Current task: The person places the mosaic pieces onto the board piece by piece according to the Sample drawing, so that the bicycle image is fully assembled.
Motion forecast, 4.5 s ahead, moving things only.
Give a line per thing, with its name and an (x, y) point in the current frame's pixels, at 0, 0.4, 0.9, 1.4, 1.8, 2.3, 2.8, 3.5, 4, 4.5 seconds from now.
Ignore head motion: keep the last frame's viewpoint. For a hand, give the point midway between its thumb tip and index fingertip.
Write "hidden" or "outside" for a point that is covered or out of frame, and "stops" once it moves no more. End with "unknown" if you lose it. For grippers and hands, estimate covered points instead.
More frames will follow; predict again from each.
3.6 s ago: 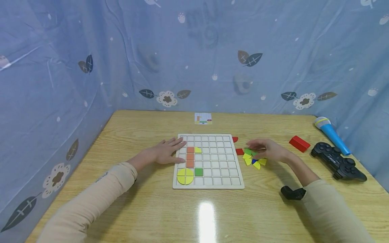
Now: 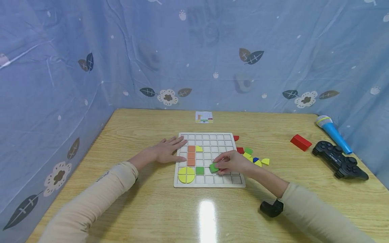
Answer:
right hand: (216, 166) (212, 168) (211, 166) (211, 165) (227, 155) (247, 144) (249, 150) (249, 149) (249, 148) (248, 146)

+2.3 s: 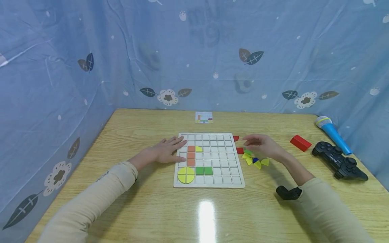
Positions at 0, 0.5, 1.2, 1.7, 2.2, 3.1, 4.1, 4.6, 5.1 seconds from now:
green square mosaic tile: (248, 152) (248, 151) (249, 150) (251, 149) (246, 149) (224, 163) (217, 171) stops
right hand: (247, 144) (249, 150) (248, 150) (249, 149) (248, 146) (227, 163) (218, 169) (225, 162) (246, 149)

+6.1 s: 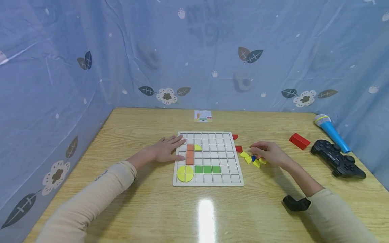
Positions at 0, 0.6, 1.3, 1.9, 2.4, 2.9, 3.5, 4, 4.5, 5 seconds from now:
blue semicircle mosaic tile: (253, 158) (253, 156) (255, 151) (245, 152) (237, 153) (235, 155) (229, 156) (227, 158) (227, 155) (223, 157)
right hand: (253, 149) (253, 155) (253, 152) (246, 152) (240, 155) (235, 158) (229, 156) (224, 158) (221, 156) (223, 155)

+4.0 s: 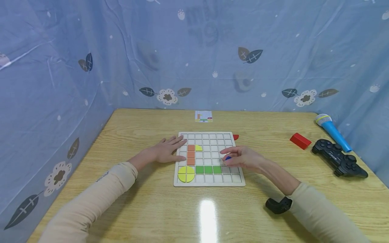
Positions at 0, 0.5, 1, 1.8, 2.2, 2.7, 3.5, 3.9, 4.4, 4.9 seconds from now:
blue semicircle mosaic tile: (228, 158) (227, 155) (224, 157) (219, 163) (218, 164) (220, 161) (219, 164) (219, 172) (217, 174) (213, 176)
right hand: (225, 158) (222, 157) (224, 155) (221, 166) (219, 165) (219, 164) (219, 167) (220, 169) (220, 173) (215, 176)

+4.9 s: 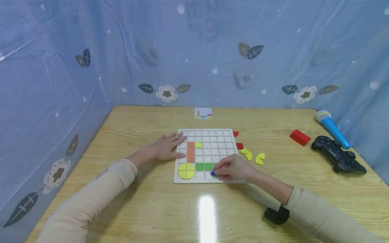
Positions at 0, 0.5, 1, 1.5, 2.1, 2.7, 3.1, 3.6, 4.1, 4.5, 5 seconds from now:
yellow quarter-circle mosaic tile: (259, 161) (259, 161) (259, 161) (259, 161) (259, 161) (259, 161) (257, 160) (253, 160) (254, 161) (252, 158) (242, 159)
right hand: (215, 173) (212, 172) (210, 170) (226, 160) (255, 148) (262, 156) (257, 160) (253, 160) (253, 161) (252, 160) (244, 160)

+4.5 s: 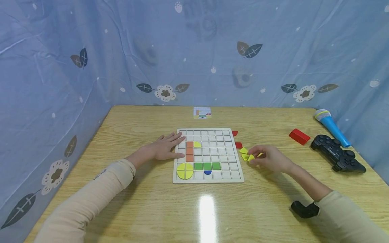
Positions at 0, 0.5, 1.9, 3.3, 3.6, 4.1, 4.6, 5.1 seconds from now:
yellow quarter-circle mosaic tile: (251, 158) (241, 159) (234, 166) stops
yellow quarter-circle mosaic tile: hidden hidden hidden (259, 153) (257, 153) (257, 152) (255, 149) (248, 152)
right hand: (251, 160) (243, 160) (236, 159) (258, 152) (257, 151) (255, 151) (253, 151) (248, 153)

